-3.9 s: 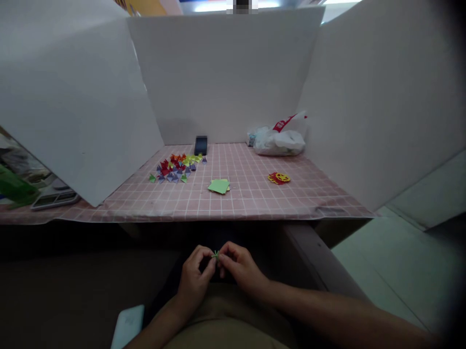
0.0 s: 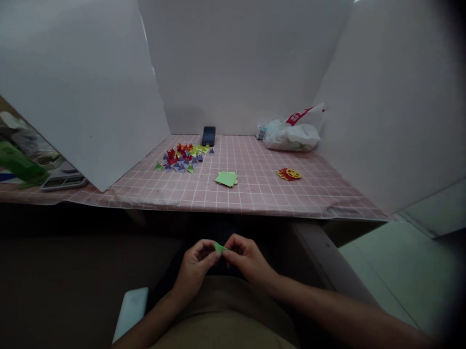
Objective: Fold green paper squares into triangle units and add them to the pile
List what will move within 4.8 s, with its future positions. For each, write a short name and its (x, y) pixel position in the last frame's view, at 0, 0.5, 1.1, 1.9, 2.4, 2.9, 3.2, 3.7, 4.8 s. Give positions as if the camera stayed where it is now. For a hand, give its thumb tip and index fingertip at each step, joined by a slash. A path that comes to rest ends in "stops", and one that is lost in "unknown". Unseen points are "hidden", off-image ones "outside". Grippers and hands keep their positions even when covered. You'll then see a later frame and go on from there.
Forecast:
folded green paper unit: (219, 249) (221, 251) (225, 258) (218, 251) (219, 255) (220, 247) (220, 248) (221, 247) (222, 251)
left hand: (220, 251)/(220, 250) (222, 254)/(222, 260) (226, 259)/(222, 266) (221, 251)/(218, 258) (219, 245)/(218, 254) (218, 243)/(220, 252) (219, 246)/(220, 252) (220, 249)/(220, 255) (223, 250)/(220, 247)
right hand: (221, 252)/(228, 256) (221, 252)/(226, 258) (222, 247)/(227, 257) (222, 260)/(225, 266) (218, 259)/(225, 265) (222, 248)/(226, 255) (223, 247)/(227, 247) (220, 256)/(225, 256) (222, 249)/(225, 253)

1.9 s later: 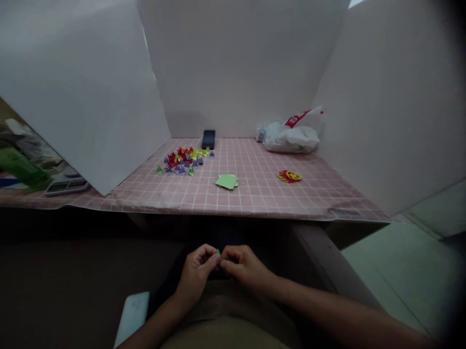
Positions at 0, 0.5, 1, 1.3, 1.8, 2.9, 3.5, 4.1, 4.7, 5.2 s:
left hand: (221, 254)/(218, 261) (219, 249)/(218, 258) (218, 246)/(221, 256) (220, 249)/(221, 255) (220, 253)/(221, 258) (224, 254)/(221, 250) (222, 254)/(220, 252) stops
right hand: (222, 263)/(225, 269) (218, 262)/(225, 269) (222, 252)/(226, 259) (223, 251)/(228, 250) (220, 260)/(225, 260) (222, 252)/(226, 257) stops

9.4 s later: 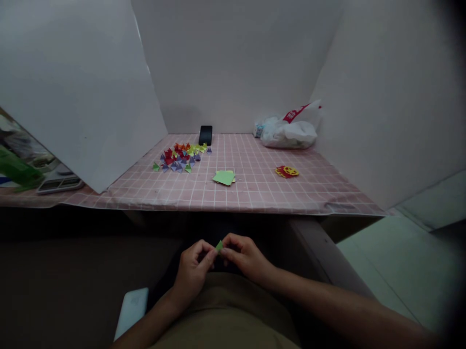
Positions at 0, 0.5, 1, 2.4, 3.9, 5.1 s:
left hand: (217, 249)/(215, 259) (217, 250)/(218, 250) (218, 248)/(218, 257) (223, 247)/(221, 249) (219, 258)/(220, 262) (219, 252)/(217, 255)
right hand: (221, 250)/(223, 255) (222, 249)/(223, 255) (220, 251)/(223, 259) (228, 243)/(223, 250) (228, 243)/(229, 249) (223, 248)/(222, 253)

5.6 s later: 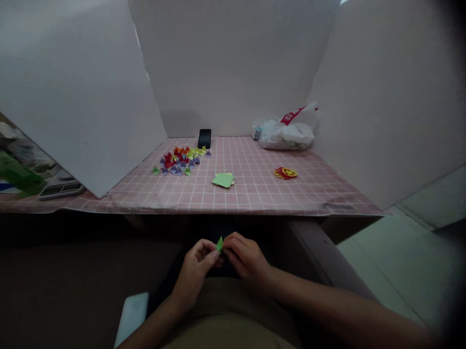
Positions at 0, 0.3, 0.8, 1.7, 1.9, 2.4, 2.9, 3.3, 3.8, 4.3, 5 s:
folded green paper unit: (220, 245) (220, 246) (220, 245) (220, 250) (218, 248) (219, 248) (210, 228) (189, 178) (202, 163) stops
left hand: (220, 250)/(217, 253) (222, 255)/(216, 250) (221, 252)/(216, 244) (224, 253)/(220, 250) (222, 252)/(219, 250) (223, 252)/(220, 250) (212, 231)/(210, 230) (189, 181)/(189, 181) (201, 161)/(198, 160) stops
right hand: (226, 251)/(222, 255) (226, 252)/(221, 255) (226, 250)/(223, 256) (226, 246)/(223, 252) (224, 251)/(221, 251) (225, 250)/(221, 253) (228, 239)/(224, 233) (233, 227)/(230, 221) (247, 211)/(244, 207) (247, 209)/(244, 209) (247, 185)/(245, 186)

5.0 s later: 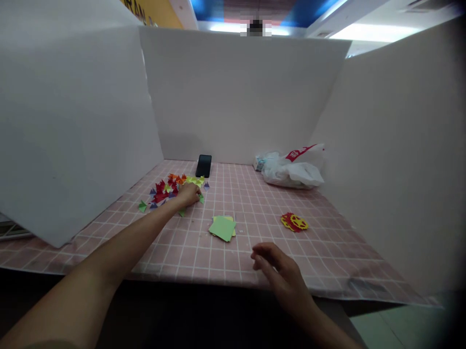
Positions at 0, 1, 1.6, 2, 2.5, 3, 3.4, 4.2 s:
folded green paper unit: (201, 198) (222, 205) (222, 209) (223, 210) (224, 212) (225, 211) (224, 212) (223, 216)
left hand: (202, 194)/(199, 191) (220, 200)/(222, 200) (219, 201)/(220, 202) (219, 202)/(220, 205) (220, 204)/(220, 208) (219, 201)/(223, 205) (220, 201)/(219, 209) (221, 206)/(220, 209)
right hand: (257, 256)/(253, 254) (222, 201)/(223, 203) (222, 203)/(223, 208) (222, 203)/(223, 209) (223, 205)/(222, 210) (224, 204)/(225, 209) (223, 206)/(223, 211) (222, 210)/(223, 214)

